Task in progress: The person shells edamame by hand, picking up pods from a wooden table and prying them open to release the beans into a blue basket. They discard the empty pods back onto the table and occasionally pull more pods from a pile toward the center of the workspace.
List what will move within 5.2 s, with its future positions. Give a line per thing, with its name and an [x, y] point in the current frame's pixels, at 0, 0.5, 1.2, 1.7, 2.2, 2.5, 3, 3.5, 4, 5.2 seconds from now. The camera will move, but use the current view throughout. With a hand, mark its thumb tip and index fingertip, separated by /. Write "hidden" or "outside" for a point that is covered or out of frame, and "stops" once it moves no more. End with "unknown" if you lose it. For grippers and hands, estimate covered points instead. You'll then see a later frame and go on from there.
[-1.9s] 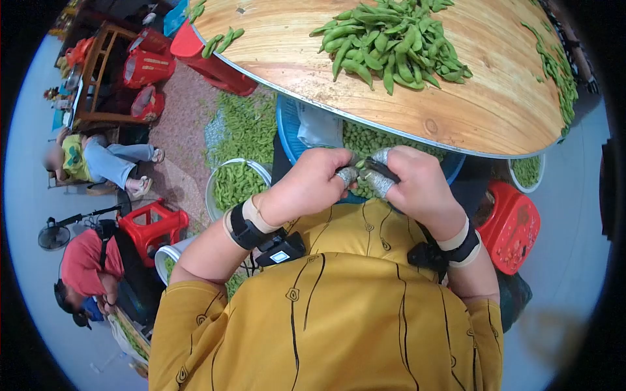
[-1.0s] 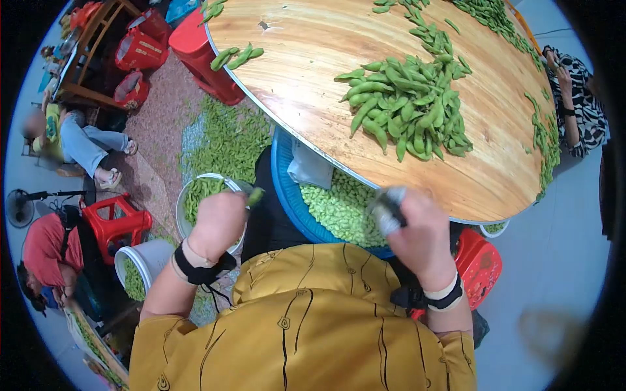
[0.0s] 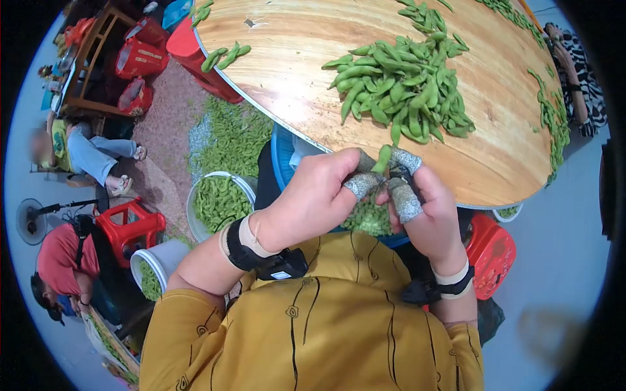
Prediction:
small black knife: [402, 178] [404, 190] [407, 202] [413, 207] [396, 224] [394, 223] [392, 220] [389, 210] [418, 159] [415, 208]
green edamame pod: [382, 159] [388, 178] [390, 190] [384, 208] [378, 224] [357, 196] [372, 210] [294, 203] hidden hidden
green edamame pod: hidden hidden hidden hidden hidden hidden hidden hidden [387, 140] [400, 200]
left hand: [361, 180]/[371, 179] [349, 198]/[363, 192] [383, 211]/[380, 213] [374, 207]/[376, 221] [369, 226]/[371, 228] [346, 212]/[357, 219] [358, 223]/[366, 228] [274, 210]/[286, 201] [352, 192]/[359, 192] [386, 209]/[393, 202]
right hand: [397, 193]/[386, 158] [403, 205]/[386, 171] [406, 216]/[391, 192] [391, 218]/[387, 198] [385, 231]/[392, 217] [388, 228]/[392, 213] [384, 229]/[392, 213] [385, 218]/[385, 201] [398, 158]/[405, 144] [411, 215]/[395, 189]

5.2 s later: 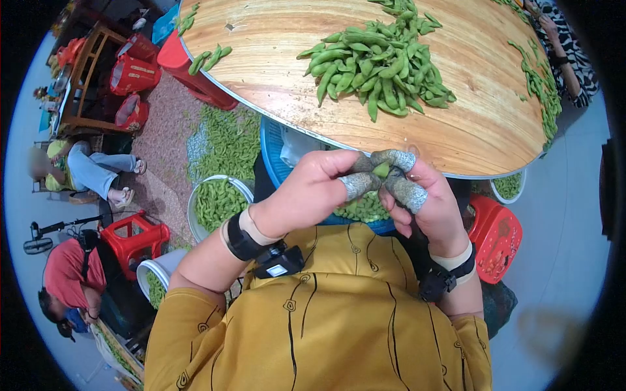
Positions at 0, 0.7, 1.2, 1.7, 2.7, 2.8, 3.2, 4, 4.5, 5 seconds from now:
small black knife: [398, 176] [372, 188] [393, 70] [439, 143] [404, 175] [399, 177] [397, 183] [387, 185] [438, 133] [461, 129]
green edamame pod: [381, 170] [359, 191] hidden hidden hidden hidden hidden hidden hidden hidden
green edamame pod: hidden hidden hidden [401, 133] [383, 172] [374, 174] [373, 171] [375, 179] [269, 154] hidden
left hand: [367, 179]/[375, 173] [351, 199]/[344, 204] [276, 179]/[279, 160] [388, 151]/[398, 149] [379, 182]/[378, 189] [369, 183]/[367, 174] [368, 174]/[370, 184] [355, 195]/[369, 193] [254, 170]/[266, 148] [401, 145]/[406, 123]
right hand: [395, 184]/[375, 159] [374, 202]/[376, 188] [398, 83]/[397, 65] [417, 141]/[412, 121] [400, 186]/[381, 165] [396, 188]/[377, 168] [396, 199]/[378, 176] [386, 204]/[395, 188] [428, 139]/[431, 121] [442, 128]/[437, 121]

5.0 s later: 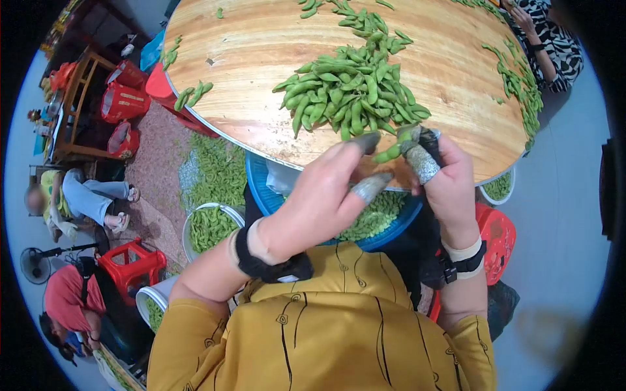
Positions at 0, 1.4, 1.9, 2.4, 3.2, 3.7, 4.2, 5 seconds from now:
small black knife: [429, 147] [428, 250] [415, 256] [370, 196] [410, 193] [453, 147] [455, 113] [436, 170]
green edamame pod: [390, 152] [391, 183] [374, 196] [350, 196] [329, 195] [268, 183] hidden hidden
green edamame pod: hidden hidden hidden hidden hidden [421, 109] [431, 108] [415, 153]
left hand: [370, 170]/[374, 148] [365, 192]/[370, 182] [358, 203]/[358, 221] [326, 216]/[336, 220] [309, 198]/[319, 192] [262, 192]/[274, 183] [292, 194]/[302, 178] [406, 169]/[412, 165]
right hand: [410, 149]/[406, 142] [406, 193]/[387, 172] [389, 199]/[368, 187] [361, 209]/[366, 191] [394, 194]/[388, 176] [433, 149]/[435, 137] [441, 120]/[443, 108] [436, 183]/[426, 150]

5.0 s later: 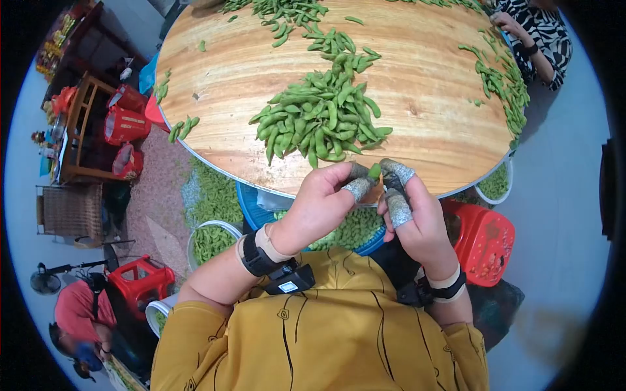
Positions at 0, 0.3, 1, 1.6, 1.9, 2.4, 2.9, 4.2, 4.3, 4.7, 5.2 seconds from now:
small black knife: [394, 186] [396, 193] [388, 195] [400, 156] [409, 148] [405, 191] [384, 200] [340, 214] [366, 181] [395, 146] [384, 180]
green edamame pod: [374, 172] [375, 181] [364, 195] hidden hidden hidden hidden hidden hidden hidden hidden
green edamame pod: hidden hidden hidden hidden [375, 146] [368, 177] [364, 196] [293, 220] [261, 216] hidden hidden
green edamame pod: hidden hidden hidden hidden hidden hidden hidden hidden hidden [371, 140] [362, 167]
left hand: [365, 187]/[372, 182] [354, 191]/[364, 181] [350, 191]/[356, 200] [241, 221]/[234, 210] [314, 213]/[318, 208] [361, 193]/[376, 192] [338, 209]/[358, 196] [300, 219]/[296, 231] [259, 228]/[251, 225] [304, 200]/[310, 196] [353, 186]/[366, 184]
right hand: [393, 199]/[384, 168] [397, 213]/[379, 178] [368, 206]/[366, 188] [379, 161]/[383, 142] [392, 151]/[395, 133] [394, 204]/[391, 173] [386, 215]/[368, 186] [343, 218]/[340, 201] [360, 186]/[357, 168] [382, 153]/[384, 138] [380, 196]/[368, 165]

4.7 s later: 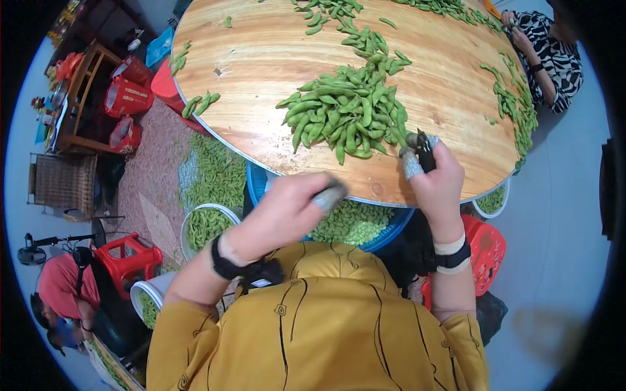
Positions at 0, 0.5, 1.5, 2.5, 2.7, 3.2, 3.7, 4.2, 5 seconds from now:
small black knife: [424, 152] [412, 183] [402, 187] [364, 215] [368, 212] [389, 205] [420, 134] [419, 193] [424, 194]
green edamame pod: [402, 143] [393, 167] [384, 182] [336, 205] [352, 216] [310, 206] hidden hidden hidden
green edamame pod: hidden hidden hidden hidden hidden hidden [405, 118] [406, 142] [405, 182]
left hand: [335, 194]/[339, 190] [382, 184]/[393, 185] [372, 199]/[377, 189] [322, 211]/[323, 219] [342, 221]/[342, 219] [305, 218]/[305, 224] [260, 202]/[246, 197] [385, 200]/[383, 212] [390, 200]/[394, 195]
right hand: [411, 157]/[415, 143] [407, 197]/[399, 166] [398, 202]/[383, 176] [364, 231]/[369, 216] [360, 222]/[367, 209] [371, 212]/[373, 199] [403, 138]/[406, 133] [396, 205]/[394, 190] [420, 208]/[410, 177]

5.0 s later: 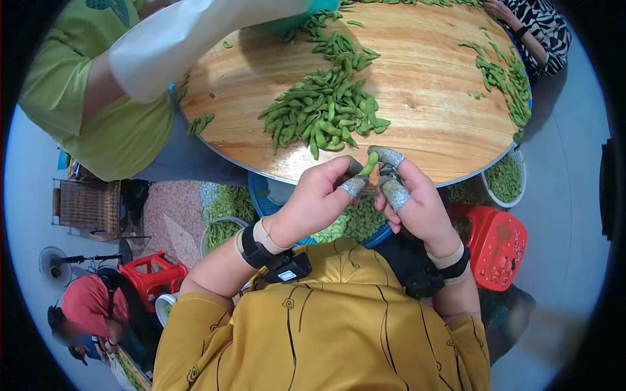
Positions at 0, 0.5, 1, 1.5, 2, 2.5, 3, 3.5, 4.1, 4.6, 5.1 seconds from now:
small black knife: [389, 173] [385, 182] [386, 183] [377, 192] [366, 203] [365, 203] [360, 198] [390, 112] [386, 165] [390, 168] [397, 184]
green edamame pod: [369, 164] [364, 181] [360, 178] [354, 204] [348, 197] [352, 213] hidden hidden hidden hidden hidden
green edamame pod: hidden hidden hidden hidden hidden hidden hidden [370, 105] [353, 138] [369, 156] [383, 176]
left hand: [357, 184]/[362, 179] [360, 198]/[363, 187] [349, 189]/[361, 191] [335, 216]/[347, 215] [333, 212]/[336, 211] [337, 222]/[341, 216] [237, 223]/[235, 220] [320, 186]/[323, 176] [355, 155]/[365, 154] [360, 176]/[371, 173] [369, 189]/[377, 197]
right hand: [386, 188]/[373, 158] [384, 192]/[367, 171] [381, 197]/[371, 179] [371, 203]/[378, 190] [367, 214]/[369, 203] [357, 217]/[371, 204] [351, 207]/[352, 196] [381, 125]/[388, 116] [373, 168]/[370, 153] [385, 182]/[372, 155] [398, 190]/[376, 169]

